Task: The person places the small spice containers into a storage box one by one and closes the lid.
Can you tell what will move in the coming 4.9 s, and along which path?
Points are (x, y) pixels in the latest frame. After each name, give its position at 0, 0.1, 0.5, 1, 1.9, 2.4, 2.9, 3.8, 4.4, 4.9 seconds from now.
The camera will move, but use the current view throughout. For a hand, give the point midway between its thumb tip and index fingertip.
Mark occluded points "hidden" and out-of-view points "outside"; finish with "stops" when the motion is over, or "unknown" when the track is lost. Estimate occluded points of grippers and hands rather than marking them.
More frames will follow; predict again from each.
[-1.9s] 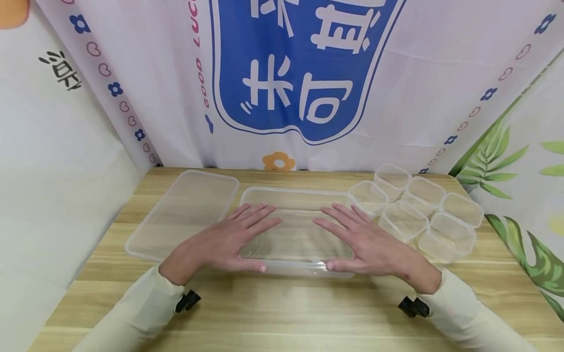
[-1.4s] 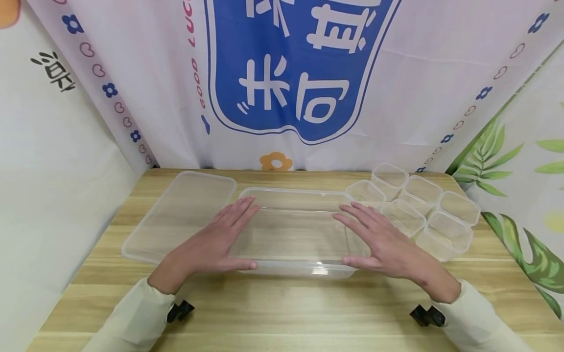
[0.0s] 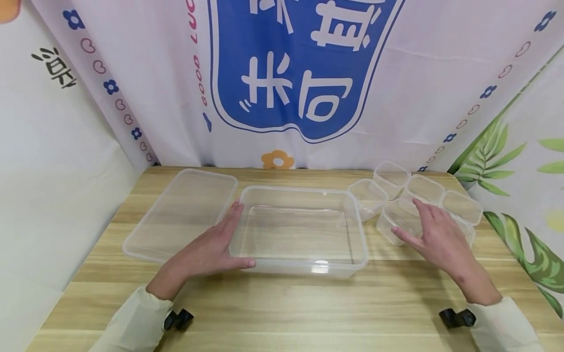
small clear plastic container: (400, 222) (400, 222) (400, 221) (401, 222) (401, 208) (364, 196) (320, 198) (269, 208) (264, 212) (261, 211)
right hand: (395, 213) (396, 214) (396, 214) (396, 216) (397, 200) (358, 190) (312, 190) (264, 202) (257, 207) (255, 209)

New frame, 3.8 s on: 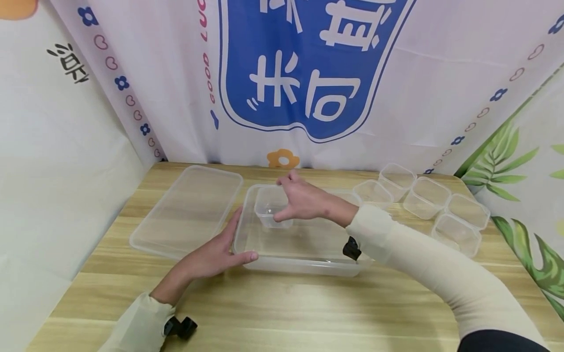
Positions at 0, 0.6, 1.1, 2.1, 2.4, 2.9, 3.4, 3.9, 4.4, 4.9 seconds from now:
small clear plastic container: (373, 195) (373, 195) (373, 195) (373, 195) (373, 195) (373, 195) (373, 195) (371, 198) (378, 192) (387, 183)
right hand: (269, 200) (262, 205) (260, 207) (274, 191) (321, 177) (371, 190) (369, 196) (370, 197) (379, 189) (389, 179)

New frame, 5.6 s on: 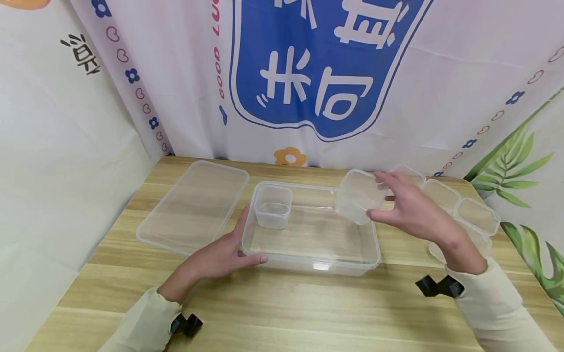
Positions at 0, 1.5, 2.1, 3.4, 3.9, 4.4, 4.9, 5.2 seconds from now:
small clear plastic container: (360, 197) (288, 234) (277, 236) (271, 239) stops
right hand: (361, 193) (288, 229) (277, 231) (271, 232) (271, 232) (286, 226) (348, 217) (394, 219)

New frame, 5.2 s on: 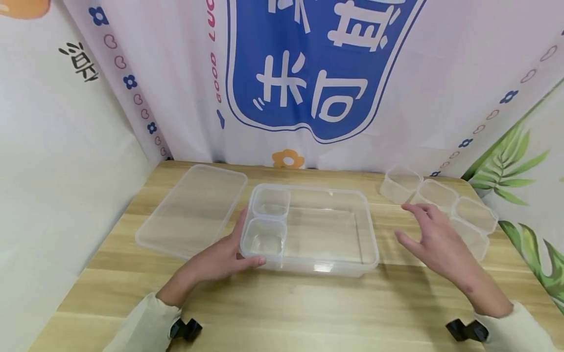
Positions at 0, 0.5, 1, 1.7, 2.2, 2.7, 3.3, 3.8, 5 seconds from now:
small clear plastic container: (466, 241) (466, 241) (462, 244) (465, 245) (464, 246) (464, 246) (454, 243) (437, 223) (352, 198)
right hand: (391, 219) (438, 229) (456, 230) (466, 235) (466, 239) (464, 240) (456, 237) (438, 217) (348, 193)

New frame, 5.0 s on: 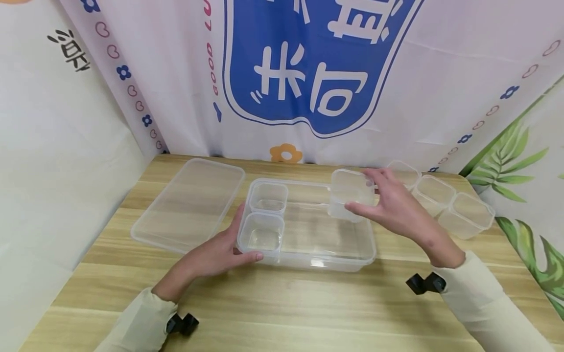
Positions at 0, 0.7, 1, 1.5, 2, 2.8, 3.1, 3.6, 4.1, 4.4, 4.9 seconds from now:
small clear plastic container: (351, 195) (316, 200) (312, 201) (306, 205) stops
right hand: (346, 189) (312, 195) (307, 195) (301, 199) (300, 199) (298, 201) (299, 201) (303, 199) (334, 196) (362, 196) (410, 196)

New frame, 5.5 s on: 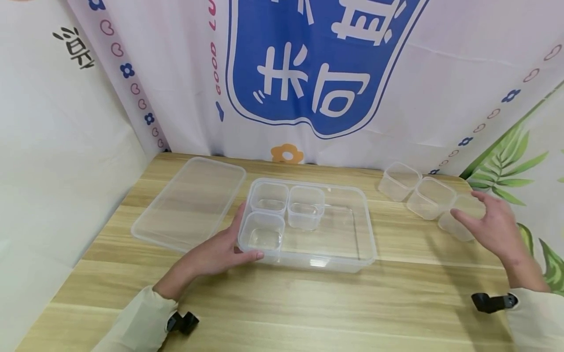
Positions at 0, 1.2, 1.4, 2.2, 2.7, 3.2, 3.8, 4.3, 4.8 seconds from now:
small clear plastic container: (462, 218) (463, 217) (464, 217) (467, 221) (471, 228) (469, 233) (454, 230) (433, 227) (406, 220)
right hand: (453, 200) (470, 210) (469, 210) (467, 214) (471, 219) (468, 225) (453, 219) (428, 219) (400, 215)

